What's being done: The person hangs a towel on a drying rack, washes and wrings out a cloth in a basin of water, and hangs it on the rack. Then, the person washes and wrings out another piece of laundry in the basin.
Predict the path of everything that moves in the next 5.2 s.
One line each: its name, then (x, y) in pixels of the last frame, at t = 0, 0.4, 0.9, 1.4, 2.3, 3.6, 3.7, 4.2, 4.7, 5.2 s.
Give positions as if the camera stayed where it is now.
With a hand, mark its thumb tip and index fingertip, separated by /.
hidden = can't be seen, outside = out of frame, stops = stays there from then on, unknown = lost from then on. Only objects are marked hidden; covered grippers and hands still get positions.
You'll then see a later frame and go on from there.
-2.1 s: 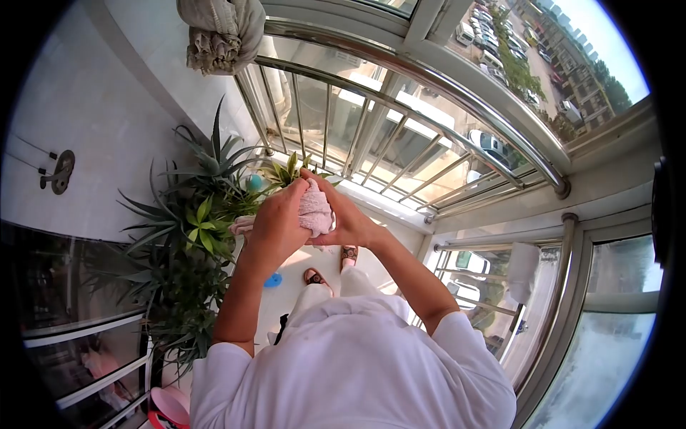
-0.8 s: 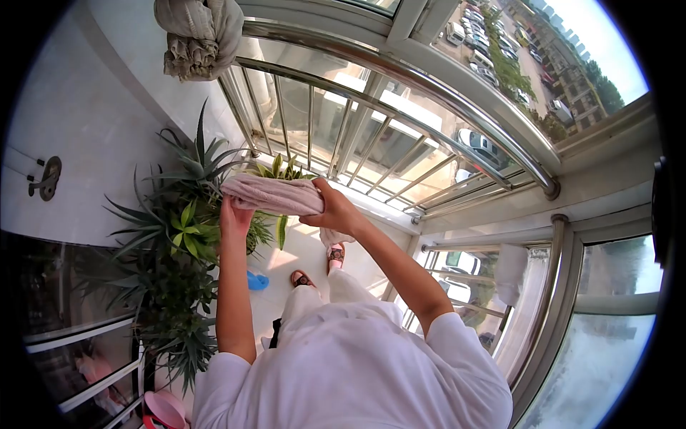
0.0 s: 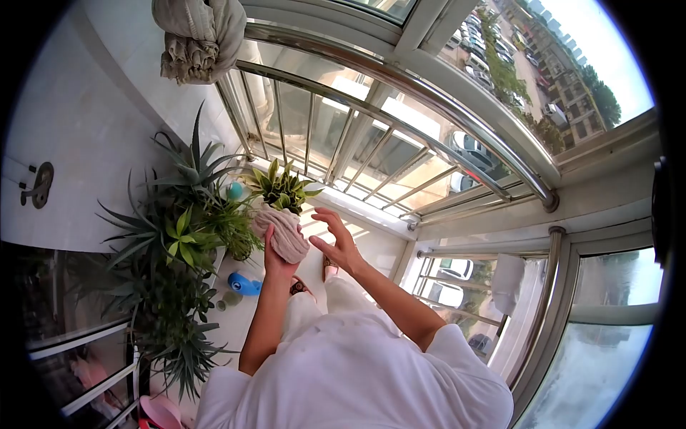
pale pink towel: (281, 231) (315, 228) (300, 219) (286, 241) (268, 172) (284, 162) (284, 165) (278, 173) (279, 178) (315, 229)
left hand: (265, 224)/(289, 217) (294, 235)/(339, 232) (313, 242)/(287, 212) (265, 260)/(304, 246) (258, 196)/(272, 176) (296, 161)/(294, 168) (294, 163)/(294, 170) (288, 173)/(288, 177) (291, 192)/(281, 192) (311, 249)/(302, 231)
right hand: (311, 239)/(315, 215) (334, 191)/(311, 192) (297, 202)/(296, 188) (288, 187)/(288, 187) (306, 131)/(268, 114) (267, 158)/(268, 157) (268, 161)/(269, 159) (263, 169)/(264, 165) (273, 162)/(270, 161) (319, 213)/(320, 208)

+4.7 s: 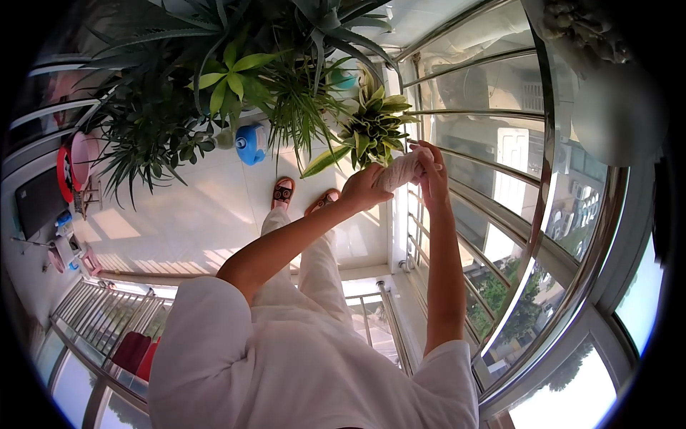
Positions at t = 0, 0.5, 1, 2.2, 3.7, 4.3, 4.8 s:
pale pink towel: (403, 169) (363, 274) (326, 322) outside (217, 417) outside (247, 398)
left hand: (392, 197)/(384, 175) (336, 296)/(351, 262) (314, 265)/(317, 269) outside (226, 416)/(230, 419) outside (270, 416)/(274, 414)
right hand: (423, 153)/(420, 144) (385, 267)/(390, 254) (324, 377)/(337, 378) (206, 428)/outside (208, 422)/(212, 422) outside (225, 396)/(232, 401)

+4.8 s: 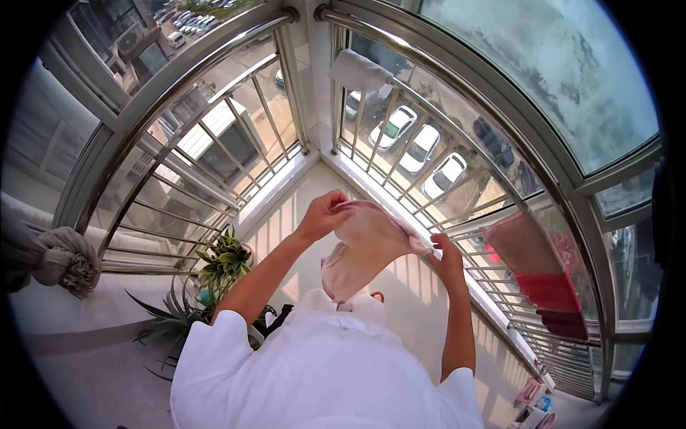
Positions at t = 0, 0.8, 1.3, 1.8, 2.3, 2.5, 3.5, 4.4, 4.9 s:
pale pink towel: (370, 241) (367, 248) (454, 239) (401, 250) (403, 258) (430, 250) (458, 206) (478, 235) (514, 256)
left hand: (352, 212)/(348, 209) (366, 248)/(367, 243) (342, 252)/(342, 248) (291, 226)/(288, 216) (305, 215)/(303, 212) (331, 163)/(328, 160) (314, 190)/(306, 177) (436, 253)/(444, 253) (453, 254)/(456, 248)
right hand: (429, 250)/(434, 236) (384, 250)/(383, 239) (574, 198)/(568, 191) (539, 257)/(535, 256) (485, 289)/(483, 293) (525, 282)/(519, 281) (563, 333)/(550, 330) (476, 270)/(476, 264) (526, 269)/(528, 263)

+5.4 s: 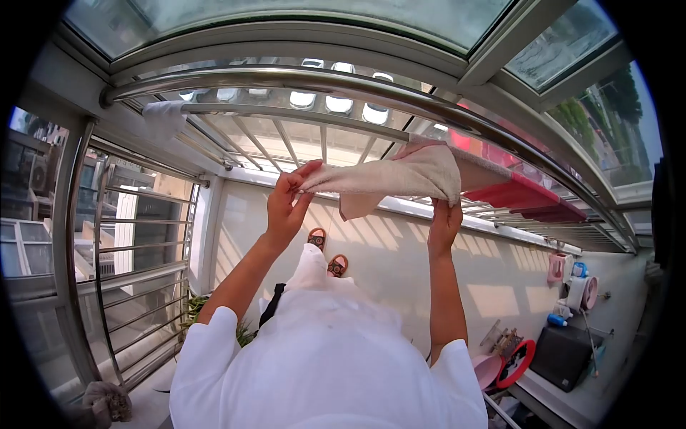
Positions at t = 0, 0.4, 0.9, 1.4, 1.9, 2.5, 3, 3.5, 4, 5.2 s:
pale pink towel: (386, 179) (353, 135) (344, 150) (348, 151) (338, 137) (330, 141) (335, 142) (315, 134) (315, 134) hidden
left hand: (310, 189)/(307, 184) (303, 103)/(298, 98) (295, 142)/(288, 134) (284, 106)/(287, 103) (277, 99)/(279, 102) (272, 106)/(272, 102) (265, 118)/(259, 109) (425, 186)/(436, 167) (436, 240)/(433, 237) (552, 279)/(551, 278)
right hand: (444, 194)/(441, 180) (415, 120)/(420, 109) (388, 158)/(391, 157) (412, 141)/(407, 140) (407, 124)/(413, 122) (396, 148)/(399, 148) (392, 165)/(394, 163) (413, 322)/(413, 323) (463, 361)/(460, 362) (538, 367)/(537, 367)

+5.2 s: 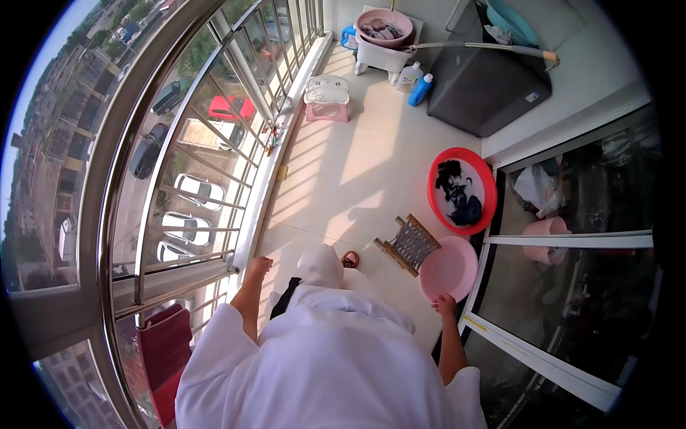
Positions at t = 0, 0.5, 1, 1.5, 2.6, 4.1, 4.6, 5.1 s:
purple and pink striped cloth: (382, 30) (382, 30) (382, 30) (382, 30) (386, 9) (383, 24) (380, 15) (380, 18)
left hand: (272, 261)/(270, 263) (291, 161)/(291, 164) (361, 48)/(360, 51) (374, 32)/(374, 34) (388, 9)/(389, 18) (391, 34)/(391, 32) (371, 16)/(373, 22) (373, 17)/(374, 18)
right hand: (437, 295)/(436, 297) (440, 173)/(439, 177) (419, 50)/(418, 53) (396, 28)/(397, 31) (398, 8)/(396, 7) (386, 20)/(385, 18) (384, 12)/(381, 5) (379, 13)/(382, 15)

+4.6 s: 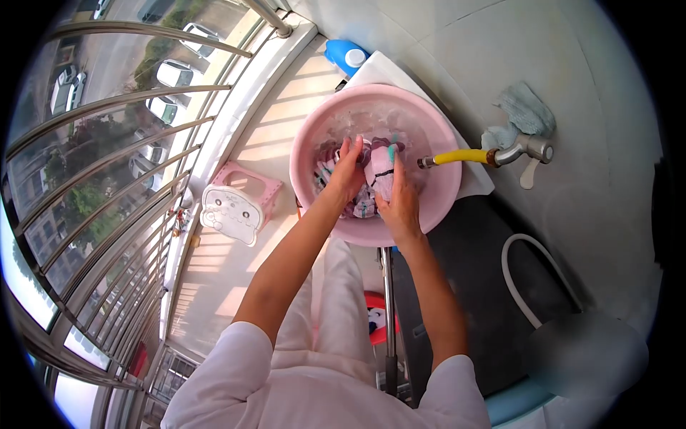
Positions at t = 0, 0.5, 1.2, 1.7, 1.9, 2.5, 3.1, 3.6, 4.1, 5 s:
purple and pink striped cloth: (370, 175) (368, 170) (368, 168) (374, 174) (370, 165) (390, 224) (400, 230) (378, 161) (371, 165) (374, 185)
left hand: (355, 137)/(361, 136) (362, 137)/(367, 136) (374, 136)/(367, 125) (373, 146)/(371, 140) (368, 163)/(346, 138) (399, 264)/(394, 242) (399, 256)/(398, 236) (379, 168)/(379, 145) (381, 152)/(375, 160) (364, 141)/(356, 138)
right hand: (379, 191)/(397, 151) (378, 156)/(386, 158) (353, 207)/(358, 183) (398, 146)/(405, 147) (400, 166)/(411, 150) (439, 246)/(435, 228) (417, 235)/(419, 226) (396, 177)/(402, 163) (365, 206)/(371, 192) (361, 232)/(363, 210)

